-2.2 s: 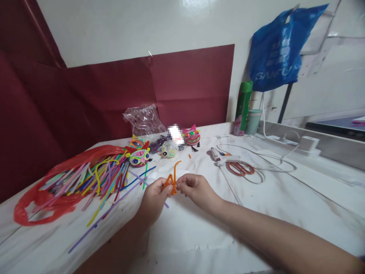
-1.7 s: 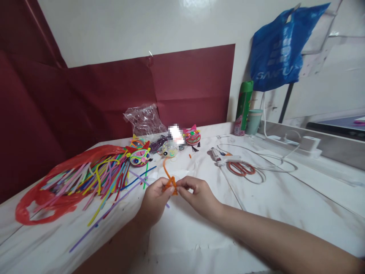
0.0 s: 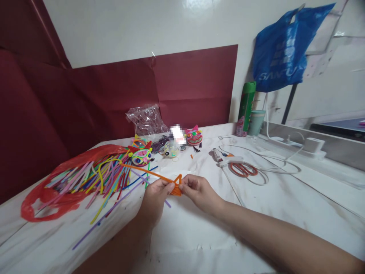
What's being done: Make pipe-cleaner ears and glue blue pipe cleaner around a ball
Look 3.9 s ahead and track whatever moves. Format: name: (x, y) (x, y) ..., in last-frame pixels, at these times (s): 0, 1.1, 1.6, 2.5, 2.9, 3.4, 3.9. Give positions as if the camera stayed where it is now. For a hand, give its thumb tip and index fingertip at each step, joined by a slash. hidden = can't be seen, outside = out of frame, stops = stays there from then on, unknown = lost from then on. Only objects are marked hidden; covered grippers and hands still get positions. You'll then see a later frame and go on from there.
orange pipe cleaner: (176, 187) (174, 188) (176, 189) (177, 184) (183, 202) (184, 202) (173, 189)
left hand: (173, 183)/(175, 185) (173, 183)/(172, 187) (174, 182)/(174, 187) (176, 186)/(176, 185) (184, 198)/(184, 201) (184, 200)/(183, 204) (172, 186)/(173, 189)
right hand: (177, 186)/(182, 190) (176, 183)/(179, 191) (176, 186)/(182, 191) (174, 189)/(180, 195) (178, 188)/(178, 189) (176, 188)/(180, 189) (178, 191)/(175, 195)

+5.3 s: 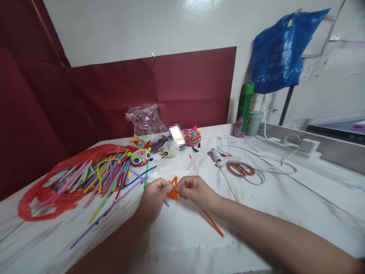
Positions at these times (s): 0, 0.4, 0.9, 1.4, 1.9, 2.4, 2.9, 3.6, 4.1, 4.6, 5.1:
orange pipe cleaner: (173, 192) (172, 191) (174, 191) (173, 197) (174, 199) (175, 194) (172, 193) (173, 189) (171, 188) stops
left hand: (171, 185)/(172, 190) (169, 183)/(169, 190) (168, 179)/(172, 187) (174, 185)/(173, 190) (177, 191)/(172, 193) (175, 185)/(172, 189) (174, 184)/(170, 189) (175, 188)/(173, 190) stops
right hand: (177, 191)/(178, 193) (175, 188)/(179, 193) (180, 189)/(181, 192) (180, 195)/(182, 198) (181, 198)/(183, 200) (180, 191)/(181, 194) (176, 191)/(180, 193) (182, 192)/(179, 192) (179, 187)/(177, 192) (179, 188)/(177, 194) (179, 189)/(173, 192)

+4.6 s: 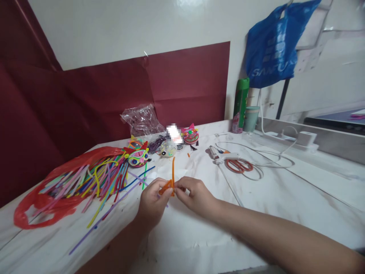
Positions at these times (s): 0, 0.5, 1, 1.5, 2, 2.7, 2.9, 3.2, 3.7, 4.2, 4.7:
left hand: (170, 188)/(172, 192) (171, 189)/(172, 194) (171, 189)/(168, 188) (173, 191)/(167, 186) (170, 188)/(150, 163) (166, 179)/(165, 183) (168, 181)/(166, 184) (172, 184)/(171, 187) (171, 185)/(170, 186) (167, 180)/(170, 186) (169, 183)/(171, 186)
right hand: (177, 189)/(174, 195) (177, 189)/(171, 193) (176, 189)/(171, 191) (176, 192)/(170, 195) (177, 184)/(174, 189) (173, 182)/(174, 188) (171, 189)/(172, 191) (175, 192)/(177, 199) (175, 191)/(177, 196) (173, 188)/(176, 192) (172, 188)/(175, 192)

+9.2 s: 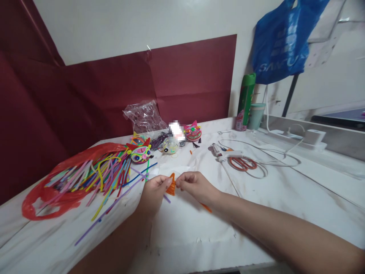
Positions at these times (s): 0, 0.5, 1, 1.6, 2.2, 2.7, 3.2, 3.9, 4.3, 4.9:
left hand: (171, 180)/(172, 185) (173, 180)/(172, 185) (169, 177)/(170, 180) (174, 184)/(177, 187) (174, 184)/(169, 176) (163, 172)/(160, 165) (169, 176)/(168, 179) (174, 180)/(173, 182) (171, 176)/(169, 179) (172, 177)/(174, 180)
right hand: (178, 186)/(177, 188) (175, 185)/(176, 188) (180, 177)/(181, 183) (177, 187)/(179, 192) (179, 186)/(178, 194) (178, 182)/(179, 186) (174, 180)/(174, 186) (170, 191)/(177, 194) (176, 180)/(177, 186) (174, 183)/(179, 186)

